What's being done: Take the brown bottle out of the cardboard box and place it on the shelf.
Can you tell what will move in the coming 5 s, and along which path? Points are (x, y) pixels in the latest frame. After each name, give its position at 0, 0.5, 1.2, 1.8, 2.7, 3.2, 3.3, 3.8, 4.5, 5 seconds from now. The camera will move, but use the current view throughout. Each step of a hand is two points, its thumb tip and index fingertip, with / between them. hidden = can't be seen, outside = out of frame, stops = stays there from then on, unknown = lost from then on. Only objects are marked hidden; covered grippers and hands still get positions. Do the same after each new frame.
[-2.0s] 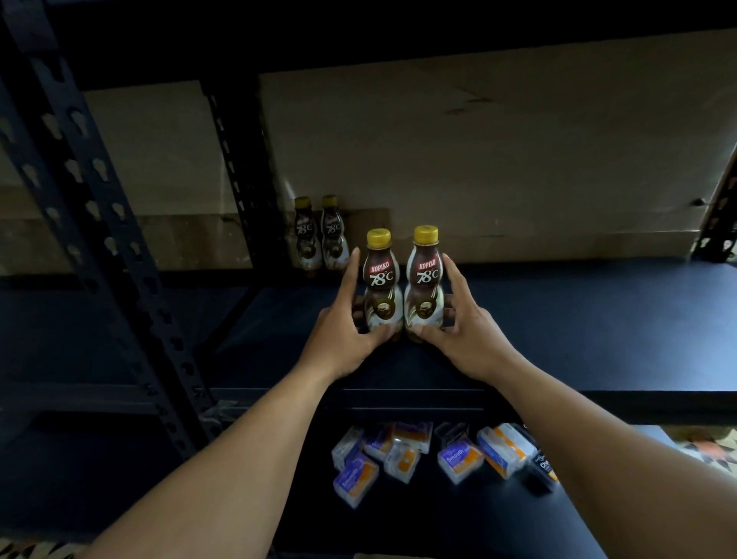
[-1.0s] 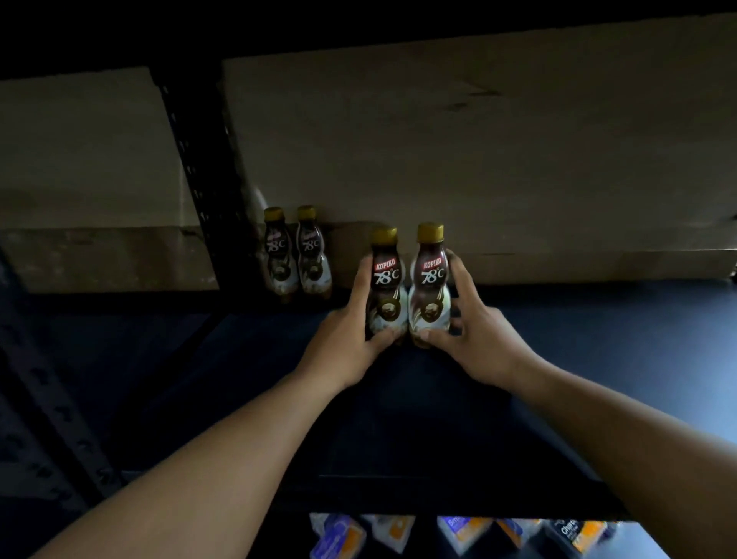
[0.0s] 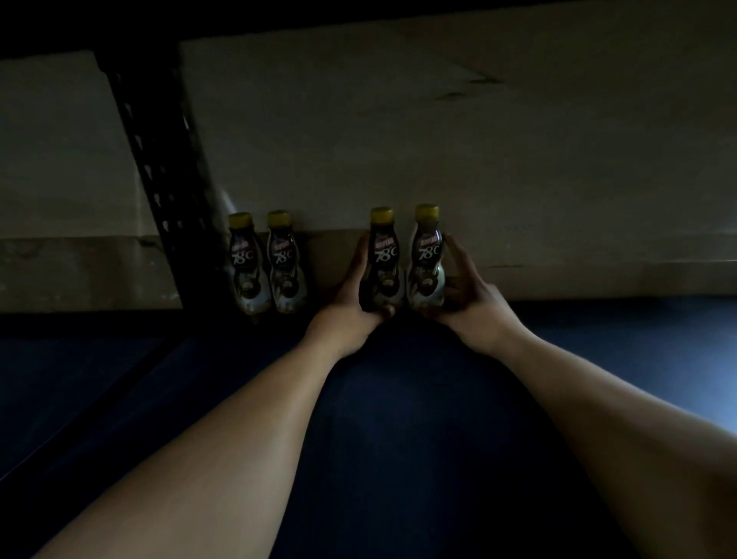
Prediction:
left hand: (392, 306)/(364, 235) (392, 304)/(364, 233) (392, 304)/(364, 234) (377, 333)/(343, 273) unknown
right hand: (419, 306)/(447, 227) (422, 303)/(446, 232) (422, 303)/(449, 231) (457, 338)/(471, 308) unknown

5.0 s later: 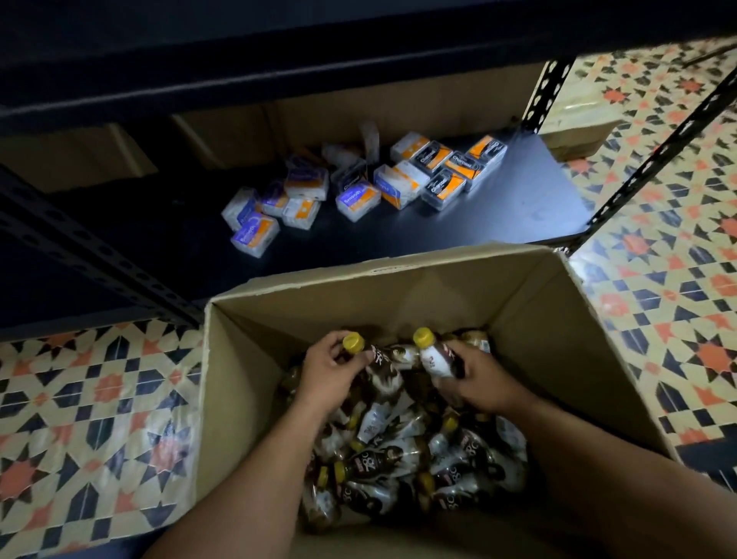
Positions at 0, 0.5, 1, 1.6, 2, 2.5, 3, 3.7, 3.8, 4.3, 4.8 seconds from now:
brown bottle with yellow cap: (375, 364) (351, 380) hidden outside outside outside outside outside outside outside outside
brown bottle with yellow cap: (439, 364) (488, 375) hidden outside outside outside outside outside outside outside outside
left hand: (372, 356)/(360, 343) (374, 326)/(335, 273) unknown
right hand: (437, 384)/(433, 355) (461, 368)/(495, 276) unknown

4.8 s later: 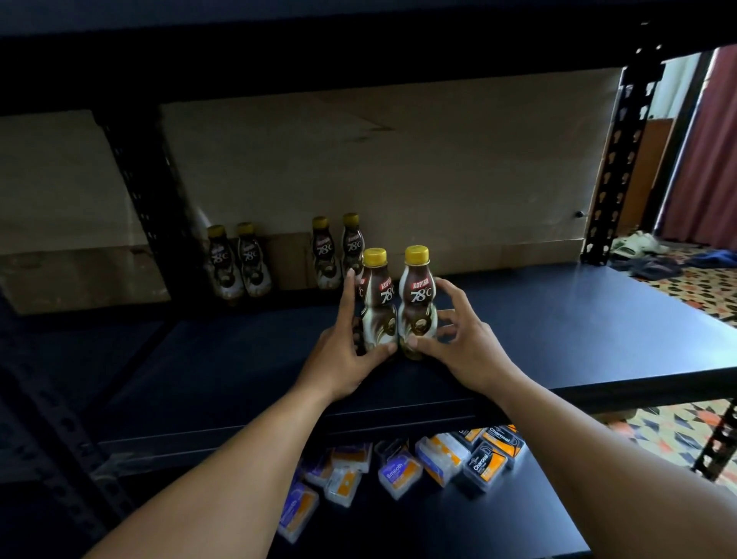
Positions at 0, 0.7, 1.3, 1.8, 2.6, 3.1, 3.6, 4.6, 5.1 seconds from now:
brown bottle with yellow cap: (378, 303) (399, 291) (437, 248) (433, 246) stops
brown bottle with yellow cap: (417, 301) (434, 288) (463, 246) stops
left hand: (400, 344)/(354, 269) (409, 341)/(374, 261) (443, 286)/(419, 227) (437, 282)/(414, 226) (429, 277)/(409, 229) (429, 276)/(408, 228) (429, 276)/(407, 231) (426, 283)/(392, 240) (432, 374)/(424, 365)
right hand: (407, 340)/(432, 275) (418, 333)/(442, 261) (450, 279)/(471, 225) (447, 279)/(467, 229) (450, 272)/(467, 227) (451, 269)/(466, 223) (453, 271)/(467, 225) (461, 284)/(483, 249) (512, 382)/(512, 364)

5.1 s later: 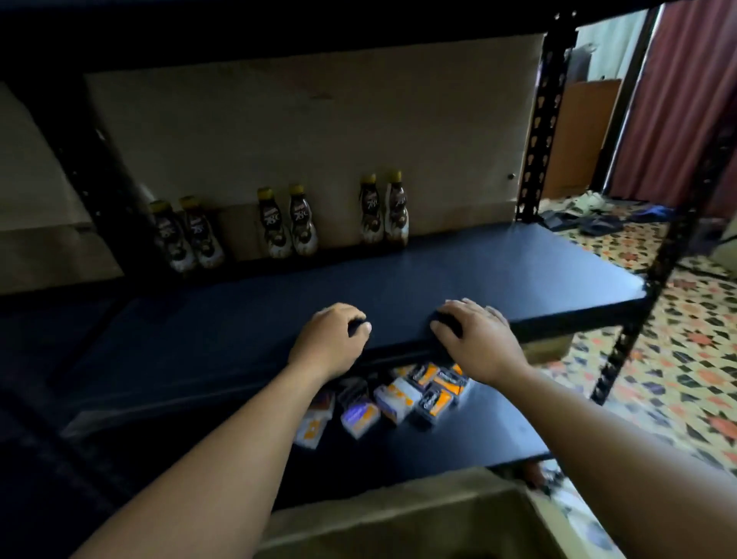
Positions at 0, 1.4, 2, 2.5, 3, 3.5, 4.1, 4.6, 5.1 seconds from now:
brown bottle with yellow cap: hidden outside outside outside outside (299, 397) (330, 278) (339, 267) (342, 262)
brown bottle with yellow cap: hidden outside outside outside outside (430, 364) (396, 267) (393, 261) (390, 257)
left hand: (368, 324)/(363, 318) outside outside outside outside (316, 370)/(290, 273) (345, 260)/(328, 212) (347, 273)/(315, 224) (358, 294)/(324, 241)
right hand: (434, 325)/(438, 311) outside outside outside outside (405, 306)/(428, 251) (381, 236)/(392, 210) (383, 270)/(406, 219) (384, 279)/(404, 227)

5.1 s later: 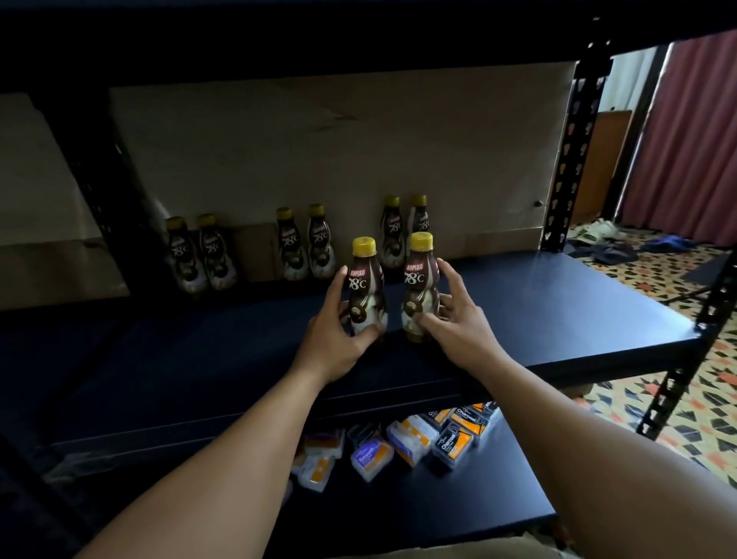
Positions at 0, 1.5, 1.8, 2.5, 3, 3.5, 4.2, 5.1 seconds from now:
brown bottle with yellow cap: (366, 290) (371, 289) (375, 289) (474, 258) (504, 228) (498, 223) stops
brown bottle with yellow cap: (419, 287) (410, 288) (413, 286) (510, 254) (531, 225) (526, 220) stops
left hand: (383, 327)/(347, 267) (385, 327)/(350, 260) (386, 326)/(354, 259) (470, 294)/(450, 231) (503, 259)/(484, 207) (493, 260)/(478, 207) (486, 256)/(477, 208) (486, 258)/(477, 209)
right hand: (412, 312)/(435, 256) (399, 325)/(417, 263) (399, 323)/(424, 252) (481, 290)/(510, 227) (508, 256)/(535, 203) (502, 253)/(531, 200) (507, 253)/(527, 204) (508, 252)/(528, 206)

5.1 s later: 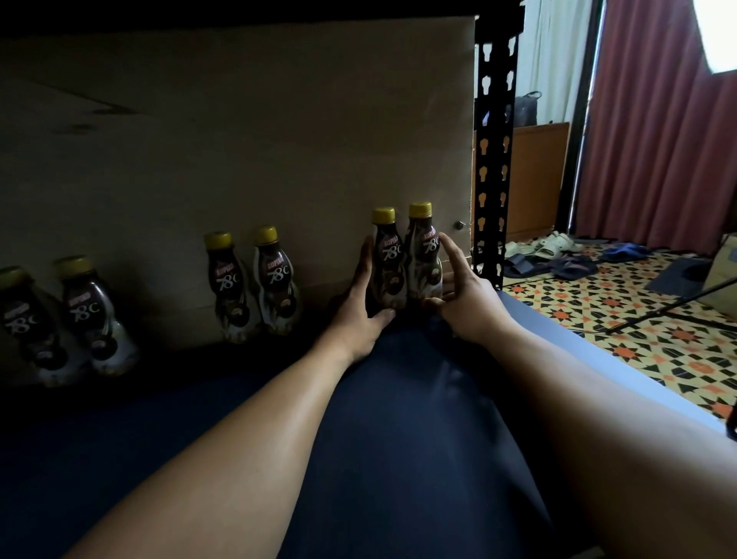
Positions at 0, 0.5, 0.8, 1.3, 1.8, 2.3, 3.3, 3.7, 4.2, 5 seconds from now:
left hand: (390, 311)/(365, 241) (391, 311)/(365, 240) (392, 311)/(364, 242) (390, 311)/(363, 244) (392, 325)/(343, 253) outside unknown
right hand: (425, 298)/(441, 230) (427, 299)/(445, 231) (428, 299)/(441, 232) (428, 301)/(439, 234) (427, 321)/(462, 260) outside/(466, 555) unknown

